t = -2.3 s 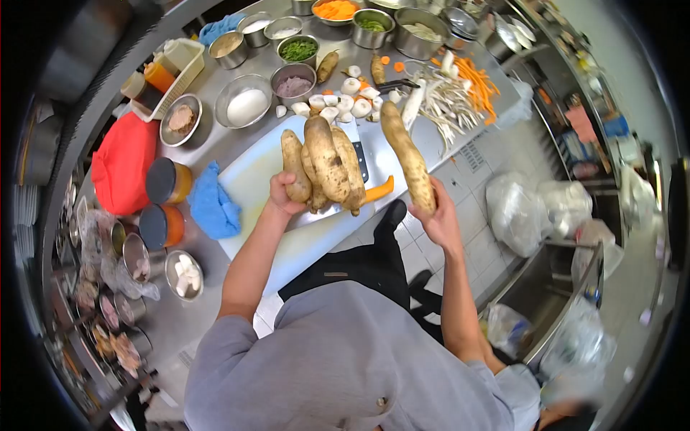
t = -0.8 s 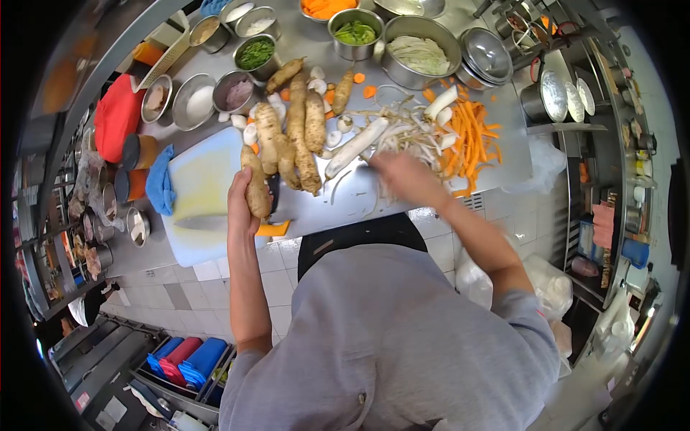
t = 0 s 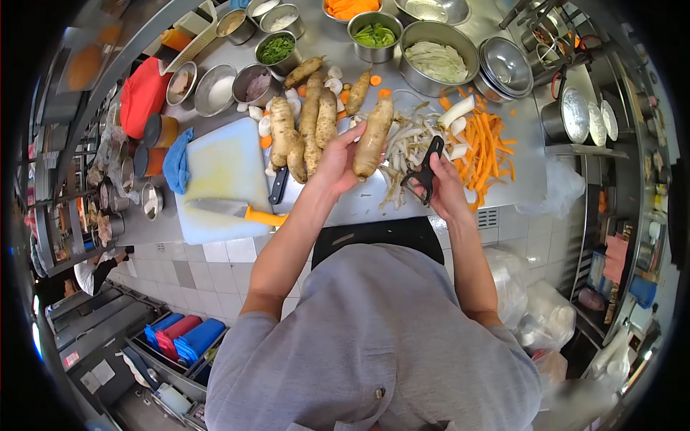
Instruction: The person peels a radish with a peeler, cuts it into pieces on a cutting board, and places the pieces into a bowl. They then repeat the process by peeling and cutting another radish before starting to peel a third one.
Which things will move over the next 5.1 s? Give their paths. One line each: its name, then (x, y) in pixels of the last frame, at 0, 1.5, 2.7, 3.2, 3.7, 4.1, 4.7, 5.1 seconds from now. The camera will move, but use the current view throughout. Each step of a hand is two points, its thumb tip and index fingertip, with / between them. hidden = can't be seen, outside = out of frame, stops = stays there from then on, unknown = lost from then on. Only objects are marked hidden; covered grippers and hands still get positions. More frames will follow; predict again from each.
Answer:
short tapered radish: (373, 138) (388, 129) (381, 131) (377, 116) (376, 126) (390, 146) (380, 125) (375, 136)
black peeler: (425, 170) (448, 122) (467, 104) (401, 110) (431, 129) (432, 82) (405, 121) (466, 79)
left hand: (361, 121)/(378, 124) (376, 114)/(391, 103) (369, 115)/(392, 119) (364, 103)/(389, 103) (365, 111)/(382, 99) (379, 125)/(398, 122) (372, 111)/(393, 103) (363, 118)/(388, 117)
right hand: (434, 154)/(424, 155) (434, 140)/(443, 121) (444, 112)/(456, 104) (393, 124)/(396, 109) (412, 148)/(421, 124) (420, 92)/(429, 87) (395, 143)/(400, 119) (443, 85)/(453, 80)

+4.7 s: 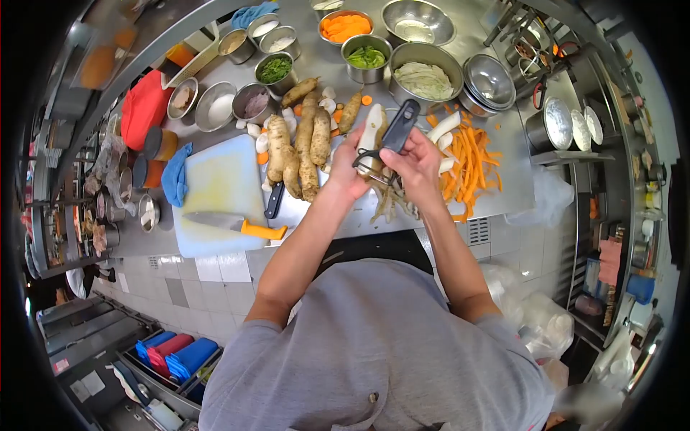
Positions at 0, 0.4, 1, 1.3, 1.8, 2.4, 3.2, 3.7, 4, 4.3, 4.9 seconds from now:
short tapered radish: (371, 138) (366, 149) (372, 154) (366, 144) (370, 154) (377, 158) (373, 160) (371, 153) (377, 166) (364, 154) (361, 161)
black peeler: (394, 136) (450, 95) (445, 93) (412, 139) (447, 96) (438, 94) (447, 95) (401, 131) (436, 98) (405, 142) (441, 111)
left hand: (363, 125)/(382, 118) (355, 132)/(378, 131) (362, 137)/(382, 135) (356, 127)/(374, 121) (362, 135)/(379, 131) (367, 137)/(386, 135) (362, 139)/(384, 140) (361, 135)/(374, 122) (367, 144)/(383, 132) (354, 133)/(369, 122) (348, 138)/(373, 141)
right hand: (384, 152)/(388, 130) (428, 100)/(437, 95) (429, 100)/(438, 95) (394, 157)/(402, 135) (429, 103)/(439, 96) (420, 102)/(430, 93) (427, 100)/(437, 95) (389, 144)/(393, 130) (421, 105)/(430, 101) (394, 162)/(396, 137) (417, 121)/(428, 110)

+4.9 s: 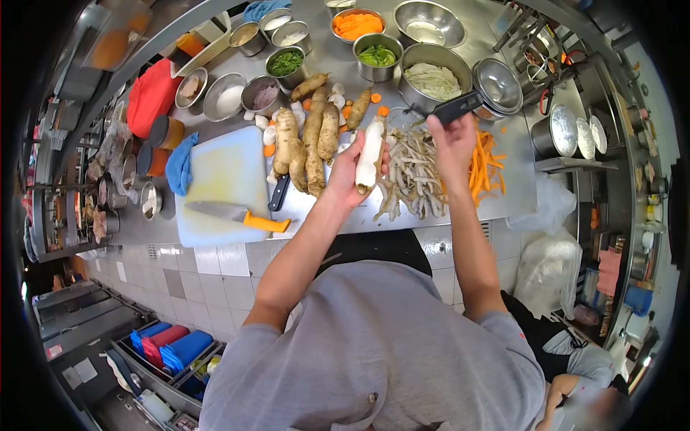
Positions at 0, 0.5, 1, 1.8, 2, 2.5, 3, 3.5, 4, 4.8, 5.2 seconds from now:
short tapered radish: (370, 155) (380, 164) (374, 162) (377, 155) (376, 147) (377, 154) (383, 170) (377, 167) (360, 152) (354, 139) (352, 141)
black peeler: (451, 110) (436, 100) (414, 129) (457, 111) (427, 130) (449, 111) (427, 109) (430, 119) (432, 135) (466, 137) (460, 132)
left hand: (358, 132)/(382, 136) (368, 141)/(393, 146) (364, 142)/(380, 127) (368, 134)/(388, 132) (365, 127)/(377, 115) (367, 129)/(378, 116) (380, 148)/(389, 144) (367, 144)/(381, 141) (346, 133)/(364, 132) (363, 152)/(340, 135) (362, 150)/(339, 137)
right hand: (427, 119)/(438, 108) (421, 108)/(431, 103) (396, 145)/(404, 126) (432, 116)/(447, 105) (408, 147)/(418, 125) (428, 118)/(440, 108) (412, 121)/(420, 114) (411, 128)/(420, 118) (413, 146)/(423, 134) (448, 135)/(459, 133) (441, 127)/(450, 127)

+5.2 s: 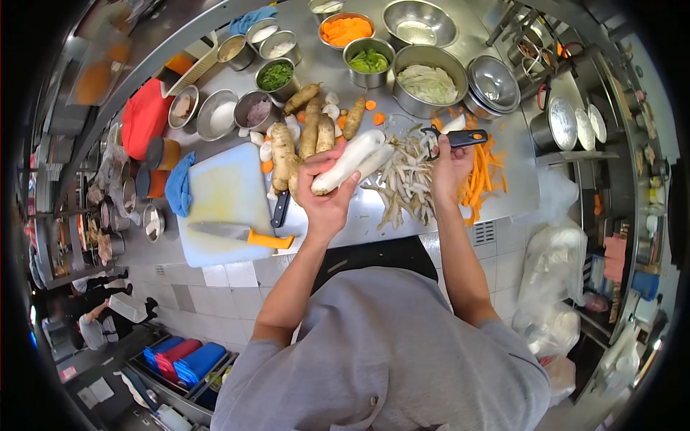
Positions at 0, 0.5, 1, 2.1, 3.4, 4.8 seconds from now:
short tapered radish: (348, 162) (341, 165) (339, 181) (356, 191) (238, 219) (191, 242)
black peeler: (458, 139) (451, 144) (408, 141) (422, 141) (301, 189) (360, 181)
yellow-handled knife: (244, 234) (244, 234) (244, 234) (244, 234) (244, 234) (256, 224)
left hand: (360, 170)/(335, 159) (351, 178)/(331, 169) (323, 175)/(344, 161) (339, 184)/(361, 182) (250, 226)/(237, 213) (192, 252)/(186, 243)
right hand: (439, 135)/(448, 133) (437, 152)/(444, 146) (398, 154)/(401, 140) (408, 155)/(413, 140) (286, 194)/(298, 184) (267, 250)/(262, 235)

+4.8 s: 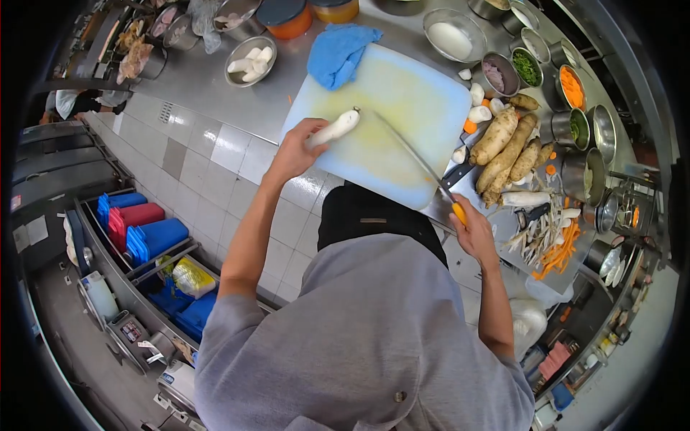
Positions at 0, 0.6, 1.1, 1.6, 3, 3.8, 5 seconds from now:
short tapered radish: (333, 129) (391, 143) (394, 143) (383, 153) (368, 141) stops
yellow-handled knife: (427, 170) (429, 187) (421, 179) (447, 172) (416, 177) (452, 185) (449, 206)
left hand: (325, 144)/(325, 126) (382, 145)/(395, 134) (380, 143)/(397, 135) (373, 154)/(388, 141) (366, 152)/(370, 135) (423, 167)/(431, 148) (427, 164)/(425, 148)
right hand: (454, 217)/(458, 199) (456, 235)/(459, 228) (445, 225)/(447, 212) (463, 216)/(467, 211) (444, 220)/(448, 214) (462, 228)/(467, 227) (472, 256)/(475, 245)

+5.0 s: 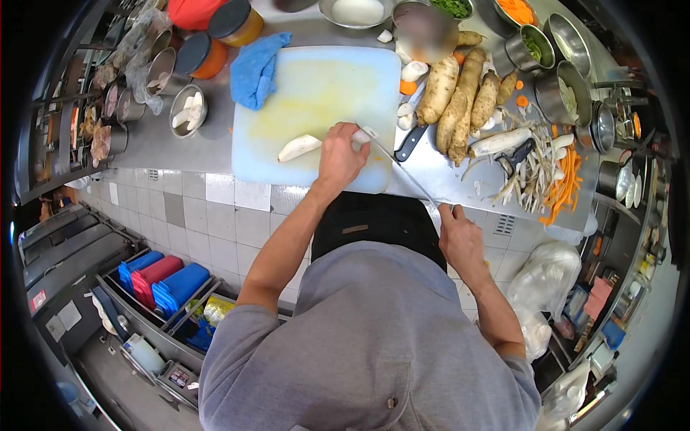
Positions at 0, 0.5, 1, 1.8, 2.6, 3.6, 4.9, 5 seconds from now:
short tapered radish: (299, 148) (299, 148) (299, 148) (299, 148) (299, 148) (298, 147) (326, 138) (329, 135)
yellow-handled knife: (410, 178) (397, 160) (412, 187) (422, 156) (410, 164) (407, 163) (400, 157) (394, 160)
white radish chunk: (363, 136) (362, 136) (358, 131) (355, 130) (398, 83) hidden hidden hidden
left hand: (366, 144)/(357, 130) (363, 144)/(359, 131) (361, 140)/(351, 128) (357, 139)/(347, 126) (387, 99)/(380, 79) (291, 154)/(286, 133) (321, 151)/(318, 135) (321, 149)/(320, 132)
right hand: (447, 225)/(445, 213) (434, 205)/(433, 195) (436, 219)/(437, 210) (440, 203)/(444, 196) (437, 217)/(441, 210) (430, 207)/(433, 202) stops

